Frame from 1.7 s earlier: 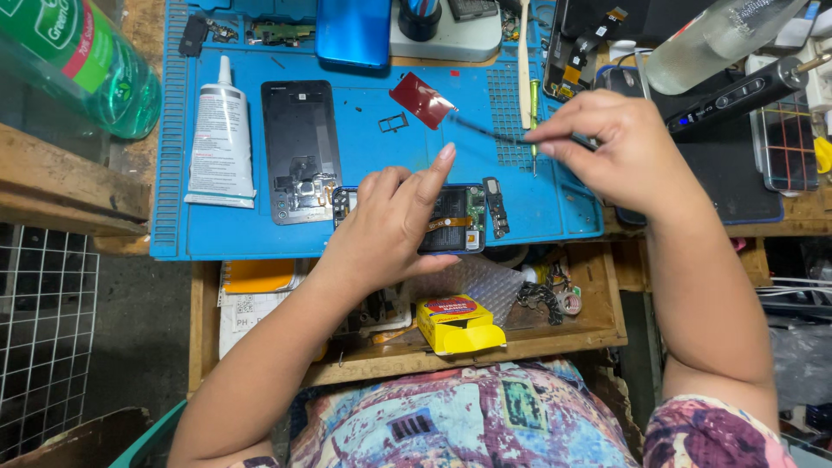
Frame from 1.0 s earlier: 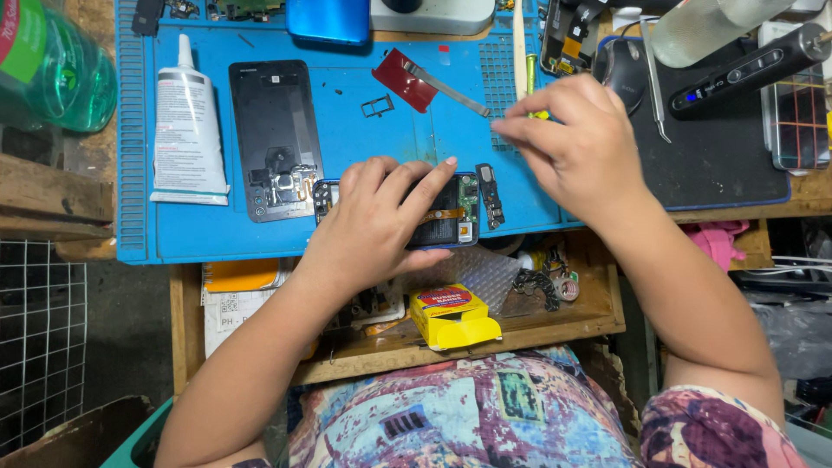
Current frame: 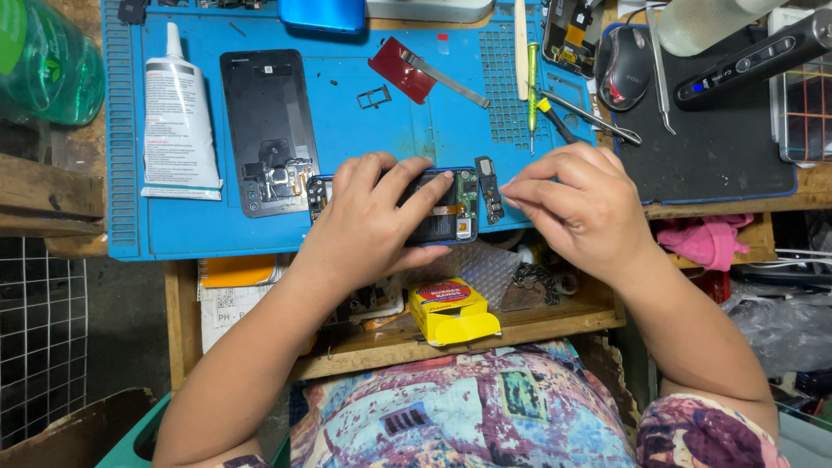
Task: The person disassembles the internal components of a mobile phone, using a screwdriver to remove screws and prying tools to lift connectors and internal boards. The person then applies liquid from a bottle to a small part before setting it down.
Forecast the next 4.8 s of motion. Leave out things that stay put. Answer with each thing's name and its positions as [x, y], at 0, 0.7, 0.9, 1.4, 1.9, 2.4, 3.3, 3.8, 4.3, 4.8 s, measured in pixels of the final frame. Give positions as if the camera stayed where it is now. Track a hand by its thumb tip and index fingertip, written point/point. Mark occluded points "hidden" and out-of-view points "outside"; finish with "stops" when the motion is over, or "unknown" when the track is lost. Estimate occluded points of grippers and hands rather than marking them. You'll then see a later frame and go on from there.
right hand: [515, 203]/[511, 193] [469, 210]/[471, 197] [469, 209]/[472, 192] [467, 211]/[475, 194] [470, 203]/[475, 182] [496, 160]/[495, 146] [451, 152]/[455, 141] [537, 179]/[538, 167] [485, 211]/[489, 189] [467, 214]/[483, 177]

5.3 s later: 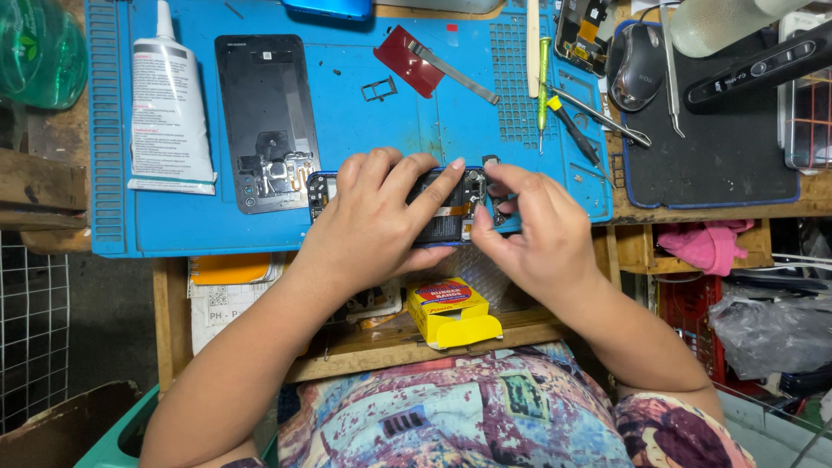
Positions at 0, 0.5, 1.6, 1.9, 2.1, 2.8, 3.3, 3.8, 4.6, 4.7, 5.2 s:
small green circuit board: [480, 196] [486, 204] [446, 198] [447, 197] [448, 196] [445, 201] [447, 206] [454, 197] [438, 198] stops
left hand: [444, 255]/[458, 164] [445, 255]/[460, 164] [444, 222]/[420, 184] [440, 215]/[430, 186] [439, 211]/[428, 187] [426, 201]/[428, 188] [428, 209]/[431, 196] [420, 198]/[418, 185] [421, 193]/[422, 183] [422, 196]/[422, 185] [420, 190]/[429, 172]
right hand: [478, 207]/[492, 165] [499, 213]/[492, 182] [462, 203]/[461, 184] [461, 207]/[460, 186] [459, 211]/[460, 188] [461, 208]/[456, 191] [464, 211]/[464, 212] [493, 196]/[488, 200] [471, 195]/[459, 186] [455, 200]/[450, 176] [498, 128]/[497, 116]

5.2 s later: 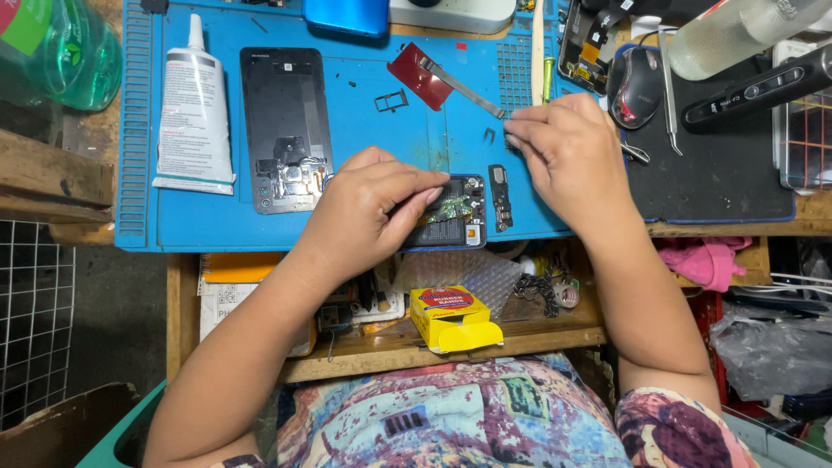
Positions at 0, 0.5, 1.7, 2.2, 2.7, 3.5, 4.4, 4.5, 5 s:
opened blue-framed smartphone: [408, 212] [408, 212] [408, 212] [408, 212] [408, 212] [413, 190] [353, 44] [345, 12] [323, 41]
small green circuit board: [450, 208] [446, 201] [454, 205] [456, 204] [454, 204] [441, 213] [259, 75] [275, 73] [251, 56]
left hand: [433, 196]/[442, 179] [433, 204]/[441, 183] [440, 213]/[443, 199] [443, 213]/[445, 199] [442, 215]/[445, 198] [438, 226]/[441, 211] [273, 96]/[257, 68] [282, 95]/[268, 65] [256, 79]/[248, 54]
right hand: [508, 139]/[508, 128] [467, 207]/[457, 192] [768, 123]/[776, 122] [756, 100]/[752, 108] [480, 263]/[501, 153] [459, 240]/[451, 113] [438, 53]/[413, 46] [434, 23]/[408, 37] [414, 32]/[377, 79]

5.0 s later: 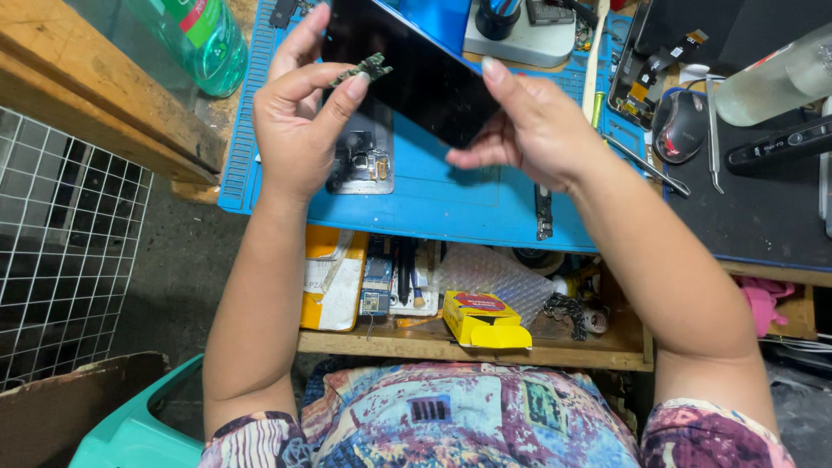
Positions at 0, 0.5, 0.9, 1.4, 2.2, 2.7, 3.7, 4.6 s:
opened blue-framed smartphone: [410, 70] [394, 149] [378, 163] [376, 150] stops
small green circuit board: [361, 70] [402, 111] [421, 142] [469, 164] [489, 194] [478, 203] stops
clear glass bottle with white cap: [781, 78] [781, 78] [781, 78] [817, 83] [735, 90] [596, 147] [616, 141] [630, 133]
left hand: [360, 88]/[358, 69] [403, 122]/[397, 105] [419, 153]/[416, 134] [458, 176]/[463, 160] [481, 206]/[482, 194] [482, 214]/[478, 206] stops
right hand: [494, 65]/[453, 102] [436, 181]/[414, 187] [418, 199]/[435, 199] [774, 65]/outside [670, 124]/[753, 53] [561, 178]/[534, 159] [551, 184]/[524, 172] [548, 192]/[525, 176]

